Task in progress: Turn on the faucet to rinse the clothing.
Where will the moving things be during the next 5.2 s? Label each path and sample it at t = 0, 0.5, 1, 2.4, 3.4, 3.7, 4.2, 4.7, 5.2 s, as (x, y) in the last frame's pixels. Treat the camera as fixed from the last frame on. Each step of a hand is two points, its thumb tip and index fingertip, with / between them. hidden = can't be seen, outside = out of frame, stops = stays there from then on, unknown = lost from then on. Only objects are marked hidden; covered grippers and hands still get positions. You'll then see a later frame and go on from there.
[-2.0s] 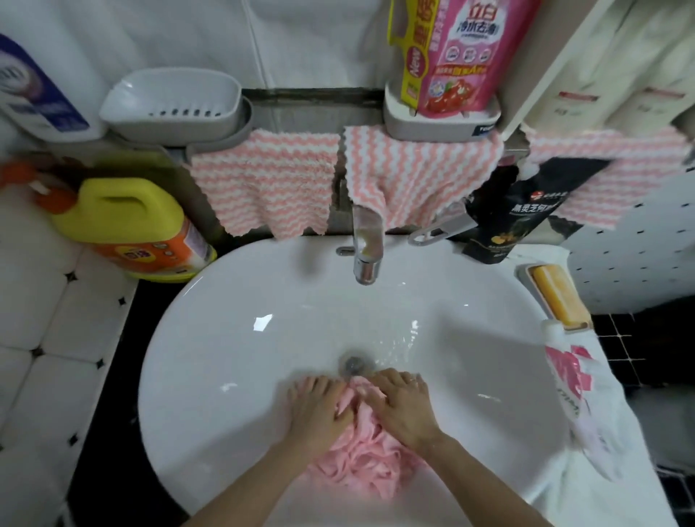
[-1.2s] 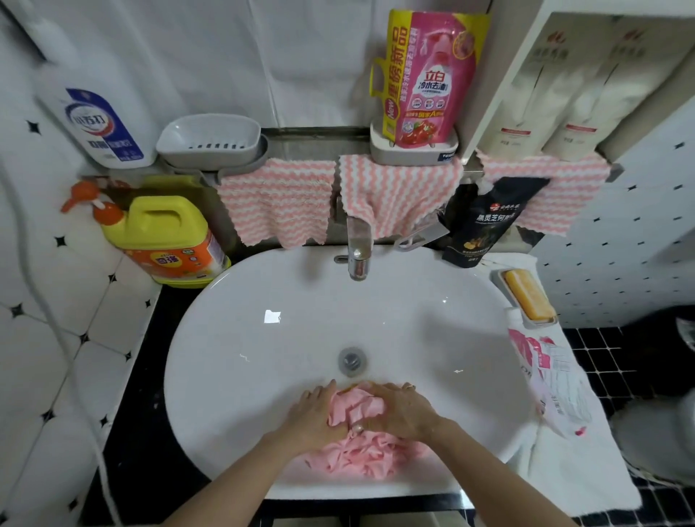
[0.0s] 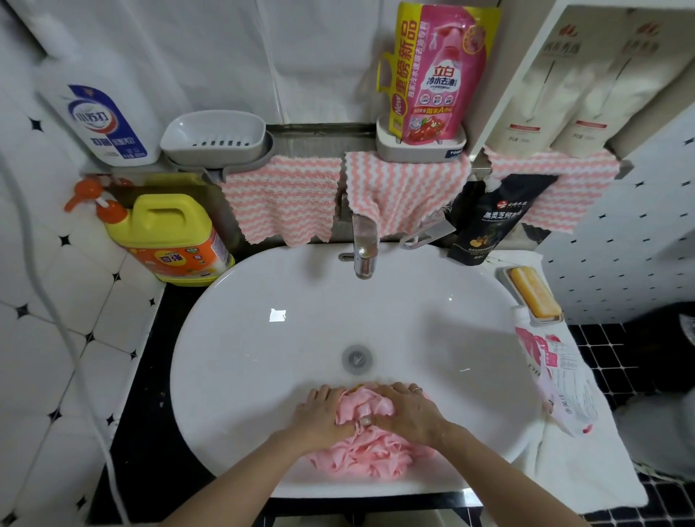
pink garment: (366, 438) (365, 438) (367, 437) (379, 428) (366, 419) (367, 417) (368, 412) (366, 412) (388, 410)
left hand: (356, 427)/(343, 388) (356, 427)/(344, 389) (355, 427)/(345, 389) (361, 437)/(351, 400) (356, 403)/(353, 400) (360, 399)/(354, 401) (360, 398)/(359, 390) (363, 395)/(358, 388) (383, 416)/(372, 371)
right hand: (369, 419)/(367, 384) (370, 417)/(367, 383) (369, 415)/(367, 384) (354, 360)/(362, 340) (353, 397)/(362, 383) (359, 394)/(362, 396) (357, 393)/(364, 393) (350, 380)/(361, 378) (412, 255)/(426, 241)

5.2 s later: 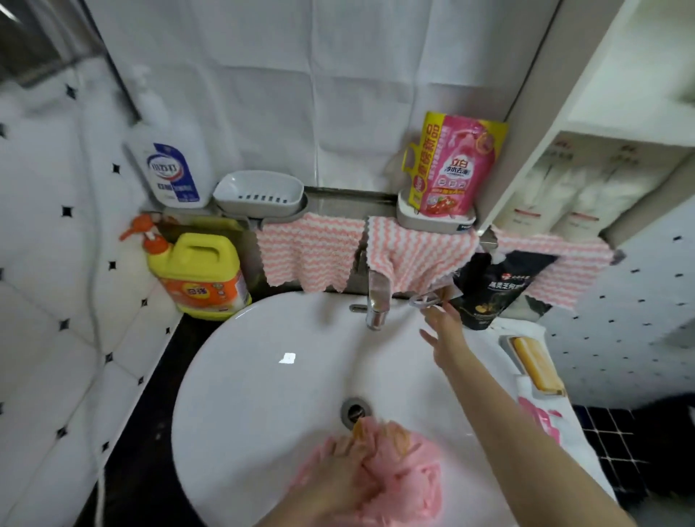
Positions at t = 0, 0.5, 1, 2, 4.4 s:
pink garment: (386, 473) (384, 479) (372, 483) (388, 469) (354, 392)
left hand: (380, 478)/(371, 428) (380, 500)/(371, 450) (388, 499)/(373, 466) (378, 499)/(367, 431) (346, 410)/(350, 374)
right hand: (420, 314)/(434, 302) (431, 345)/(435, 327) (363, 412)/(375, 419) (432, 326)/(440, 318) (344, 439)/(364, 376)

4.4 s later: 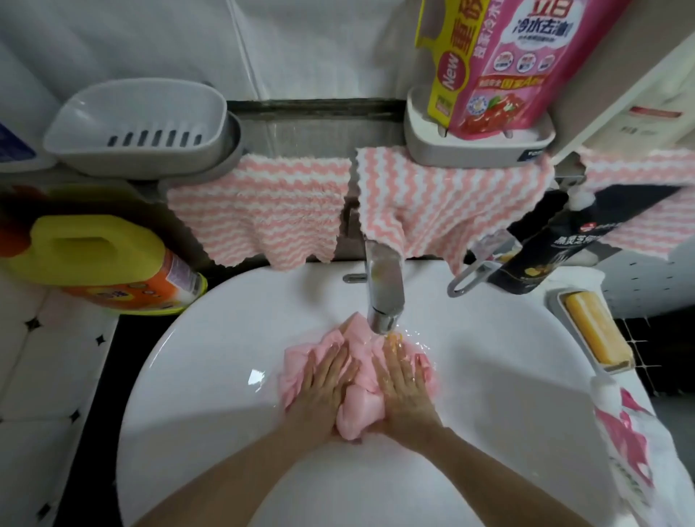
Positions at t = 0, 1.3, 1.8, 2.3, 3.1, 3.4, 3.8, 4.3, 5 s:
pink garment: (359, 378) (355, 440) (357, 452) (360, 433) (361, 470) (358, 458) (360, 433) (357, 416) (361, 426)
left hand: (352, 404)/(353, 357) (364, 381)/(354, 358) (364, 461)/(358, 414) (354, 394)/(353, 386) (354, 455)/(338, 415) (343, 417)/(343, 411) (354, 390)/(349, 391) (352, 380)/(351, 361) (337, 337)/(353, 353)
right hand: (353, 439)/(370, 354) (361, 379)/(376, 354) (361, 442)/(359, 405) (370, 382)/(370, 394) (348, 446)/(348, 413) (357, 403)/(360, 413) (359, 367)/(362, 392) (381, 372)/(382, 345) (381, 340)/(369, 357)

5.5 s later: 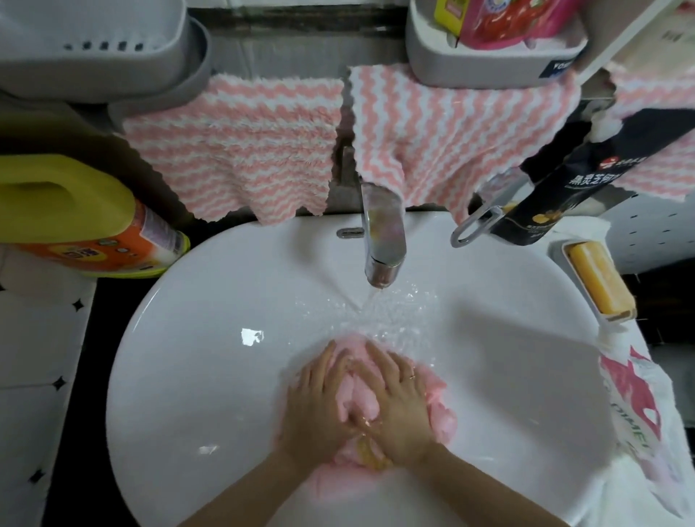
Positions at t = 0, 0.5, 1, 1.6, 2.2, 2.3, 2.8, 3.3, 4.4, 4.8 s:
pink garment: (362, 413) (366, 388) (361, 374) (360, 374) (357, 376) (358, 373) (374, 351) (359, 359) (355, 388) (358, 376)
left hand: (361, 409)/(348, 361) (360, 362)/(348, 328) (357, 348)/(347, 343) (385, 410)/(345, 347) (364, 338)/(353, 333) (364, 344)/(350, 314) (294, 368)/(307, 355) (311, 420)/(308, 385) (358, 354)/(347, 339) (359, 323)/(350, 317)
right hand: (348, 410)/(349, 362) (374, 342)/(367, 325) (360, 344)/(369, 349) (351, 366)/(356, 325) (359, 314)/(363, 342) (362, 308)/(364, 331) (433, 359)/(427, 339) (402, 384)/(392, 362) (361, 358)/(368, 338) (372, 316)/(377, 333)

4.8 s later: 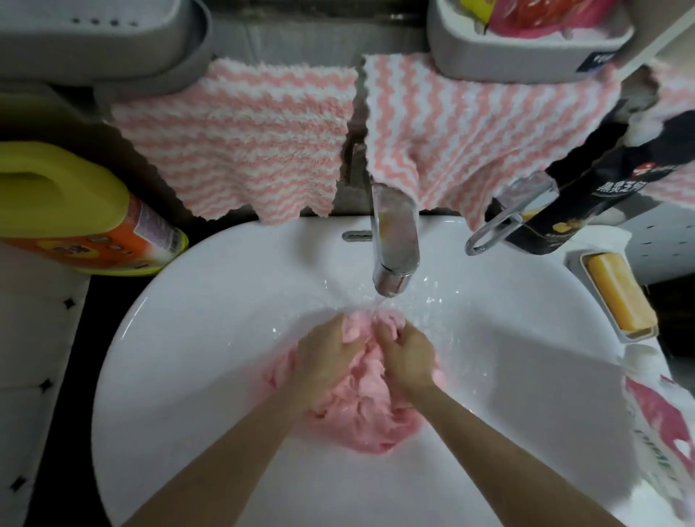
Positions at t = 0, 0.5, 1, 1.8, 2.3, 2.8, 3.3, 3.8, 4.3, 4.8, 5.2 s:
pink garment: (361, 386) (358, 401) (363, 385) (361, 395) (363, 380) (371, 406) (373, 381) (375, 371) (369, 391) (364, 415) (356, 417)
left hand: (363, 330)/(354, 323) (345, 396)/(337, 354) (343, 332)/(342, 335) (342, 377)/(337, 371) (357, 355)/(349, 344) (356, 402)/(348, 366) (356, 357)/(352, 358) (353, 335)/(331, 352) (327, 352)/(325, 341) (373, 359)/(365, 356) (362, 393)/(348, 356)
right hand: (376, 324)/(381, 341) (353, 394)/(363, 358) (369, 329)/(372, 348) (349, 371)/(355, 347) (362, 328)/(363, 328) (355, 397)/(362, 364) (370, 342)/(371, 359) (392, 338)/(389, 347) (429, 354)/(426, 337) (393, 333)/(379, 328) (363, 370)/(366, 355)

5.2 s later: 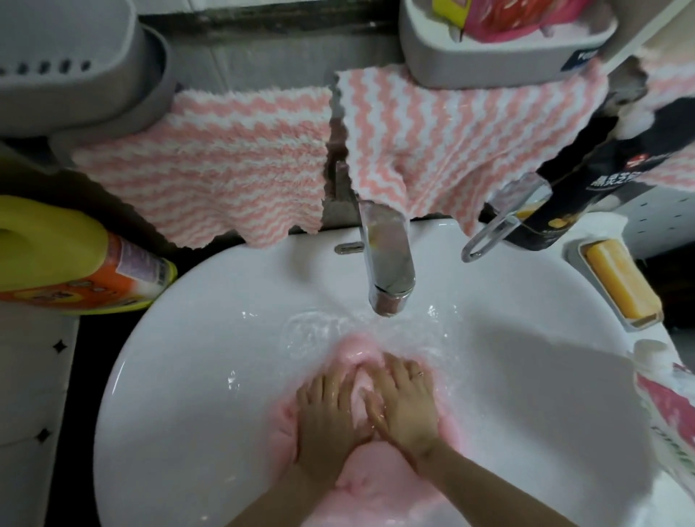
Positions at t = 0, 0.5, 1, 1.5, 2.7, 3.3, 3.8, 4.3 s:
pink garment: (366, 432) (368, 425) (370, 433) (367, 430) (365, 380) (373, 386) (372, 425) (373, 405)
chrome faucet lever handle: (506, 218) (506, 218) (506, 218) (506, 218) (489, 209) (485, 217) stops
left hand: (370, 406)/(352, 369) (367, 375)/(359, 350) (357, 394)/(342, 353) (351, 395)/(343, 373) (312, 365)/(287, 337) (333, 325)/(348, 334) (378, 441)/(345, 354) (360, 378)/(362, 367)
right hand: (368, 383)/(370, 366) (377, 353)/(379, 368) (396, 366)/(388, 357) (348, 385)/(363, 360) (434, 263)/(430, 236) (392, 332)/(380, 337) (379, 410)/(385, 360) (365, 386)/(369, 365)

